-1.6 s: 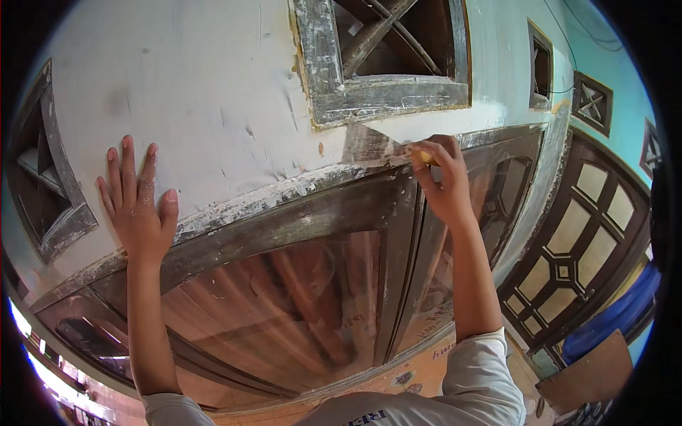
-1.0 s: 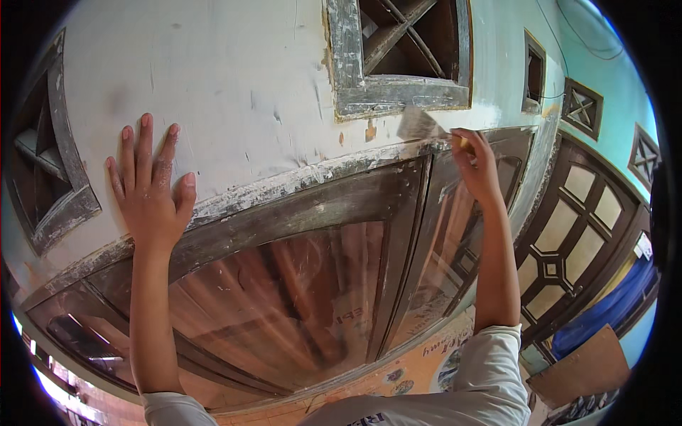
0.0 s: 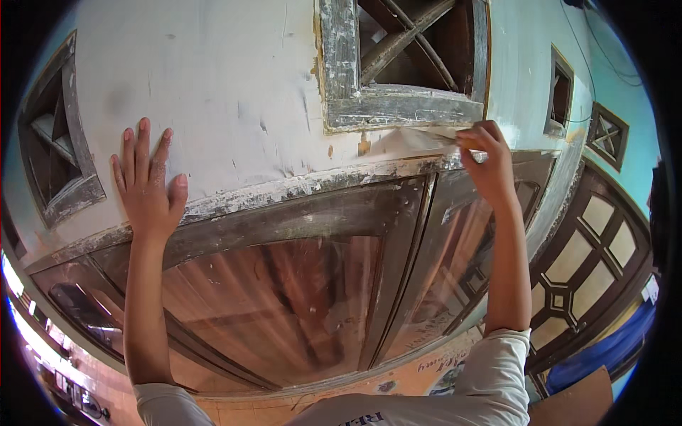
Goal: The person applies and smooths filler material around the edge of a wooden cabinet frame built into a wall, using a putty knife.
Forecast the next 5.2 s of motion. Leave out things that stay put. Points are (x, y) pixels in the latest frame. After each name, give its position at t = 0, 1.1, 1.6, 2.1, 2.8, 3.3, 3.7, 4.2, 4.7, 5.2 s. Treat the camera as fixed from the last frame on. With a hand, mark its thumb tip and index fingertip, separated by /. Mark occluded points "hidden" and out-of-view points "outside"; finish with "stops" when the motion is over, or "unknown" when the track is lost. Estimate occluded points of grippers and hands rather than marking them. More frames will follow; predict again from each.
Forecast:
putty knife with yellow handle: (441, 140) (435, 121) (390, 191) (346, 198) (327, 195) (331, 82) (405, 1) outside outside outside
right hand: (464, 151)/(458, 133) (451, 138)/(447, 122) (400, 214)/(394, 205) (344, 226)/(333, 220) (324, 220)/(310, 224) (332, 115)/(321, 116) (410, 29)/(416, 25) outside outside outside

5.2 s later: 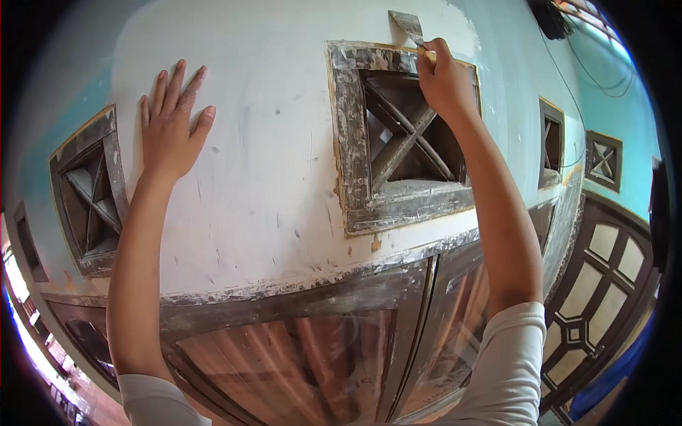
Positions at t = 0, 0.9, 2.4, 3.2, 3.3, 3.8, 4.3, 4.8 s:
putty knife with yellow handle: (416, 36) (479, 35) (441, 46) (424, 60) (417, 60) (438, 48) (470, 61) (481, 54)
right hand: (420, 45)/(428, 40) (477, 49)/(482, 46) (450, 68)/(453, 61) (426, 74)/(434, 67) (419, 76)/(428, 68) (436, 61)/(442, 56) (468, 76)/(471, 71) (478, 64)/(483, 63)

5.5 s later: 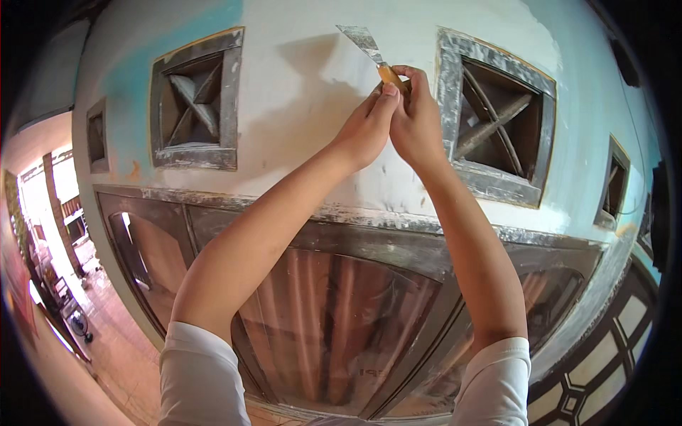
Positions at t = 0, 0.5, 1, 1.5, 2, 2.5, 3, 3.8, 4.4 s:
putty knife with yellow handle: (375, 56) (248, 35) (257, 40) (256, 51) (251, 35) (248, 7) (256, 24) (271, 57) (246, 97)
left hand: (392, 86)/(401, 85) (253, 56)/(246, 48) (261, 66)/(252, 50) (259, 73)/(250, 63) (252, 60)/(248, 49) (249, 12)/(241, 8) outside (270, 89)/(267, 61) (248, 136)/(243, 105)
right hand: (390, 91)/(396, 73) (346, 91)/(340, 67) (381, 81)/(382, 54) (384, 82)/(384, 55) (384, 80)/(384, 54) (381, 89)/(381, 62) (381, 93)/(380, 66) (380, 92)/(376, 62) (376, 105)/(375, 73)

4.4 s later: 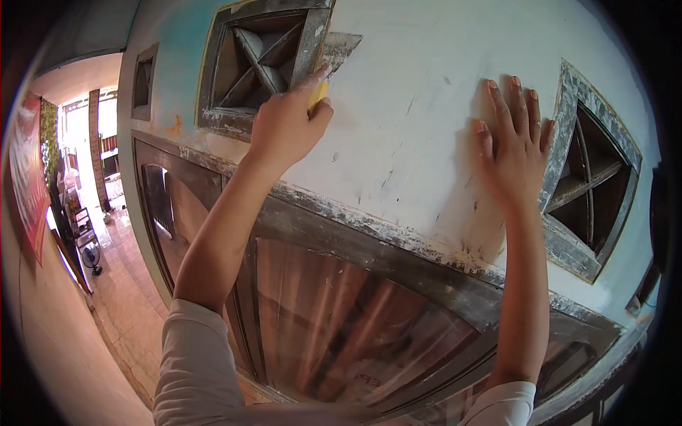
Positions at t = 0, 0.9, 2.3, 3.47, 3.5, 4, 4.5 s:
putty knife with yellow handle: (329, 67) (316, 142) (299, 213) (273, 188) (272, 182) (276, 179) (255, 197)
left hand: (323, 114)/(323, 76) (313, 187)/(308, 149) (290, 245)/(290, 212) (265, 222)/(265, 189) (263, 219)/(264, 185) (263, 218)/(263, 185) (247, 222)/(246, 192)
right hand: (484, 122)/(492, 85) (462, 171)/(470, 132) (462, 181)/(485, 146) (416, 174)/(431, 138) (416, 175)/(431, 138) unknown

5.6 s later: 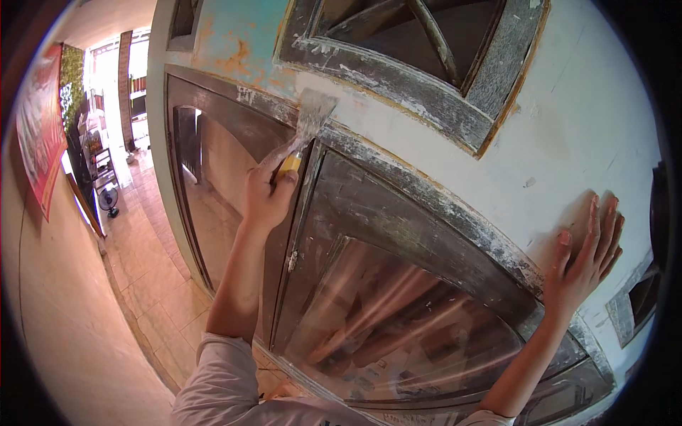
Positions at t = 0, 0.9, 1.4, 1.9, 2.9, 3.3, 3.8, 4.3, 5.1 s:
putty knife with yellow handle: (304, 132) (262, 102) (324, 154) (404, 208) (419, 203) (416, 198) (390, 177) (374, 181) (378, 128)
left hand: (287, 170)/(293, 137) (253, 133)/(252, 106) (310, 190)/(313, 154) (382, 246)/(398, 202) (392, 250)/(408, 203) (392, 244)/(406, 197) (370, 226)/(379, 183) (351, 213)/(362, 172) (335, 162)/(328, 155)
right hand: (567, 229)/(593, 198) (564, 228)/(588, 198) (566, 229)/(590, 200) (563, 233)/(589, 204) (561, 237)/(586, 207) (560, 237)/(584, 209) (559, 240)/(583, 212) stops

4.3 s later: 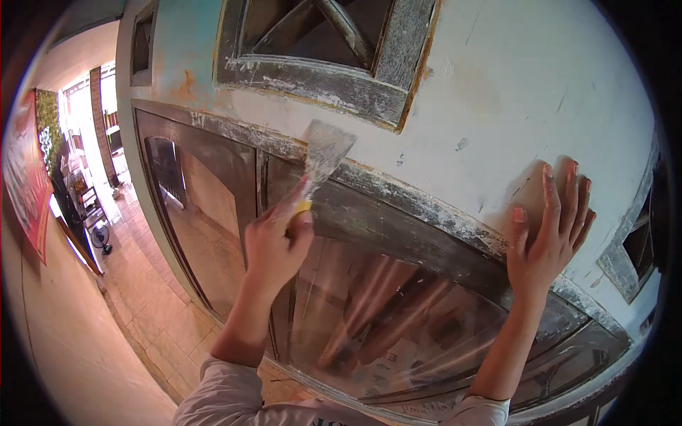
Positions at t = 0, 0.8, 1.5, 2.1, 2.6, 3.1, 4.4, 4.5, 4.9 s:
putty knife with yellow handle: (314, 177) (288, 127) (314, 137) (332, 141) (333, 168) (309, 156) (336, 208) (341, 206) (333, 205)
left hand: (299, 211)/(300, 170) (254, 166)/(247, 161) (272, 172)/(261, 176) (299, 183)/(284, 186) (319, 213)/(321, 168) (301, 200)/(301, 164) (326, 238)/(324, 202) stops
right hand: (522, 204)/(545, 168) (524, 204)/(543, 167) (521, 205)/(539, 169) (517, 208)/(535, 170) (517, 213)/(536, 177) (516, 217)/(535, 184) (513, 228)/(537, 197) stops

